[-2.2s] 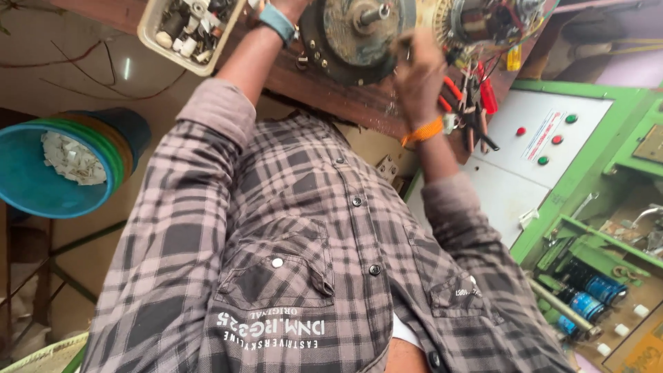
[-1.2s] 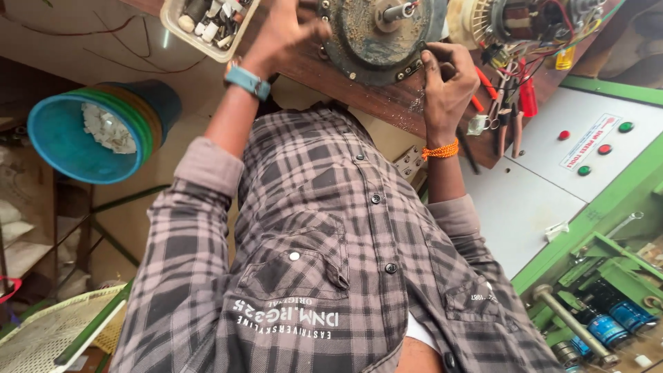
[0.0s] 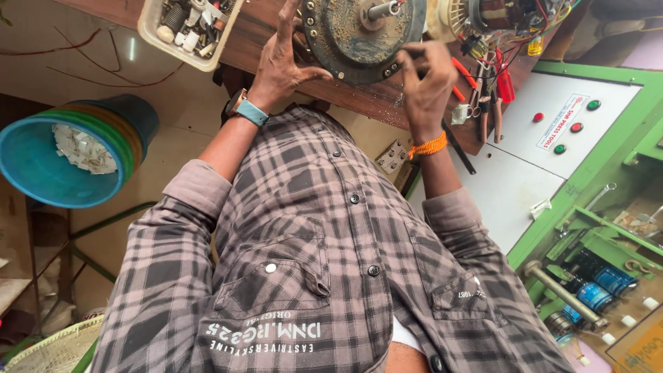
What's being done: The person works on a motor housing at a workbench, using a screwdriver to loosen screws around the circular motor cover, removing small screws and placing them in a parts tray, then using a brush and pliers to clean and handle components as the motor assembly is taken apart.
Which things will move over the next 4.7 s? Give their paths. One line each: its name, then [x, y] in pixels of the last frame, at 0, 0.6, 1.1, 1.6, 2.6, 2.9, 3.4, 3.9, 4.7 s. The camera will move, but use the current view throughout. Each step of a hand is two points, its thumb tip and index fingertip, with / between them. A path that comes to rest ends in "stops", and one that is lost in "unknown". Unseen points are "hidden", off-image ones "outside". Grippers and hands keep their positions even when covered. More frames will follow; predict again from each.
long dark hacksaw blade: [442, 120] [447, 123] [445, 119] [423, 108] [427, 104] [427, 119] [425, 119] [425, 127] [439, 109]
left hand: [332, 81]/[287, 4] [333, 80]/outside [325, 78]/outside [322, 74]/outside [322, 71]/outside [325, 68]/outside stops
right hand: [399, 52]/[404, 51] [411, 59]/[419, 58] [403, 48]/[406, 42] [390, 58]/[392, 49] [402, 55]/[406, 41] [396, 54]/[398, 44] [395, 56]/[396, 47] [386, 61]/[387, 51] [395, 46]/[399, 36]

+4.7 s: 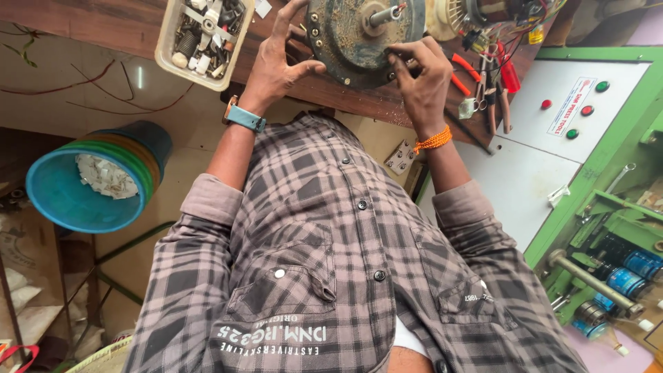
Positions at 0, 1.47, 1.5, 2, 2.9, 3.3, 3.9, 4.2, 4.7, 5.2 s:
round dark motor housing with shaft: [366, 28] [363, 15] [362, 14] [361, 17] [365, 22] [363, 21] [349, 22] [351, 22] [358, 22] [367, 21]
long dark hacksaw blade: [445, 106] [457, 96] [452, 96] [449, 99] [440, 111] [453, 90] [460, 73] [457, 79] [463, 75] [458, 84]
left hand: [328, 74]/[299, 2] [307, 3]/outside [306, 2]/outside [303, 5]/outside [307, 11]/outside [303, 16]/outside [292, 17]/outside [291, 17]/outside [298, 15]/outside [307, 13]/outside
right hand: [396, 49]/[399, 39] [396, 38]/[399, 29] [392, 41]/[396, 31] [400, 37]/[400, 31] [385, 53]/[386, 49] [391, 45]/[394, 36] [389, 27]/[396, 22] [383, 34]/[390, 31] [395, 26]/[402, 25] [393, 36]/[401, 35]

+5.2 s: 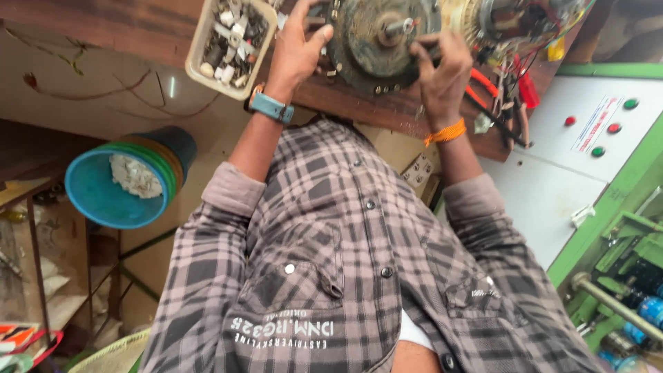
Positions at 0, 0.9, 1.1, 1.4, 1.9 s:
long dark hacksaw blade: [474, 97] [455, 118] [468, 112] [469, 114] [478, 100]
right hand: [410, 51]/[418, 50] [404, 60]/[413, 62] [420, 53]/[424, 54] [414, 52]/[422, 54] [422, 40]/[430, 42]

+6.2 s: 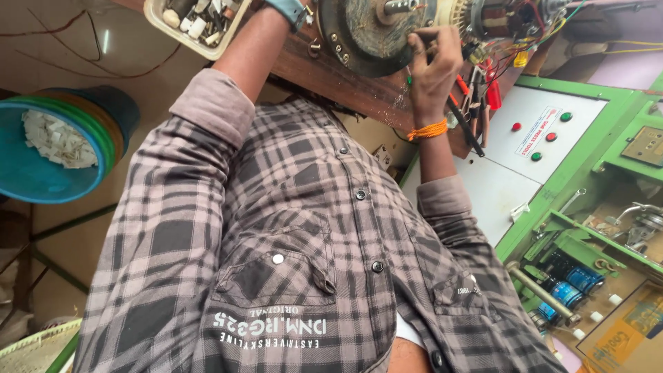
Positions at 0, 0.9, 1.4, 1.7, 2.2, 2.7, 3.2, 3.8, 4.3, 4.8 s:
long dark hacksaw blade: [452, 104] [444, 106] [440, 110] [435, 112] [438, 101] [382, 129] [402, 98] [394, 93] [404, 89] [420, 110]
right hand: [400, 37]/[408, 43] [406, 46]/[409, 47] [408, 41]/[407, 45] [410, 42]/[412, 44] [529, 117]/[531, 97] [497, 158]/[496, 142] [393, 68]/[392, 62] [384, 51]/[394, 20] [392, 33]/[396, 35] [461, 50]/[452, 42]

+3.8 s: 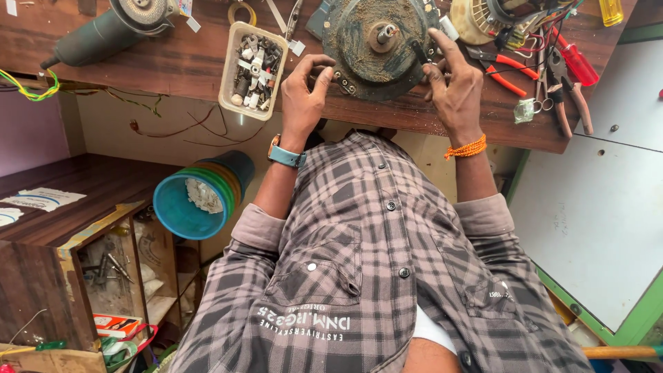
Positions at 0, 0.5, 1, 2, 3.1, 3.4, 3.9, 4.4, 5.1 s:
long dark hacksaw blade: [448, 102] [459, 94] [482, 112] [482, 93] [494, 80] [487, 90] [484, 101] [488, 102] [481, 107]
left hand: [329, 69]/[332, 61] [328, 64]/[325, 55] [330, 59]/[322, 44] unknown
right hand: [427, 65]/[430, 33] [432, 45]/[438, 45] [514, 36]/[507, 30] [434, 41]/[436, 29] [455, 34]/[453, 29] [433, 50]/[432, 41] [429, 62]/[425, 52] [432, 69]/[426, 53] [428, 77]/[420, 65]

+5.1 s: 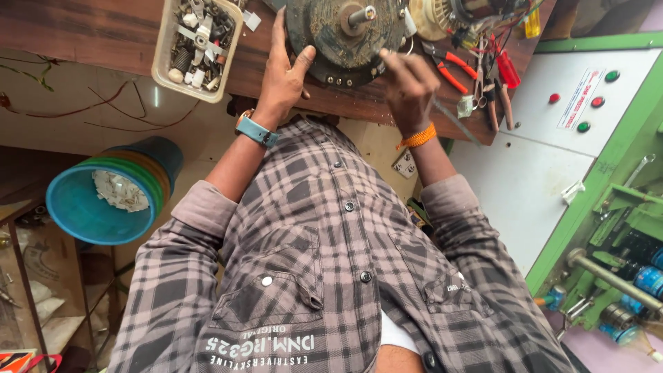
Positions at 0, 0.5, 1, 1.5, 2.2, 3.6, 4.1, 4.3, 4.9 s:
round dark motor housing with shaft: [344, 27] [346, 25] [345, 22] [346, 16] [346, 16] [355, 21] stops
long dark hacksaw blade: [431, 100] [435, 102] [429, 98] [433, 94] [433, 90] [411, 101] [424, 99] [431, 90] [421, 82]
right hand: [382, 68]/[377, 55] [384, 66]/[382, 55] [381, 62]/[378, 53] [384, 54]/[380, 45] [380, 50]/[379, 41] [384, 54]/[379, 47] [388, 46]/[386, 36] [391, 42]/[387, 34] [377, 44]/[369, 40]

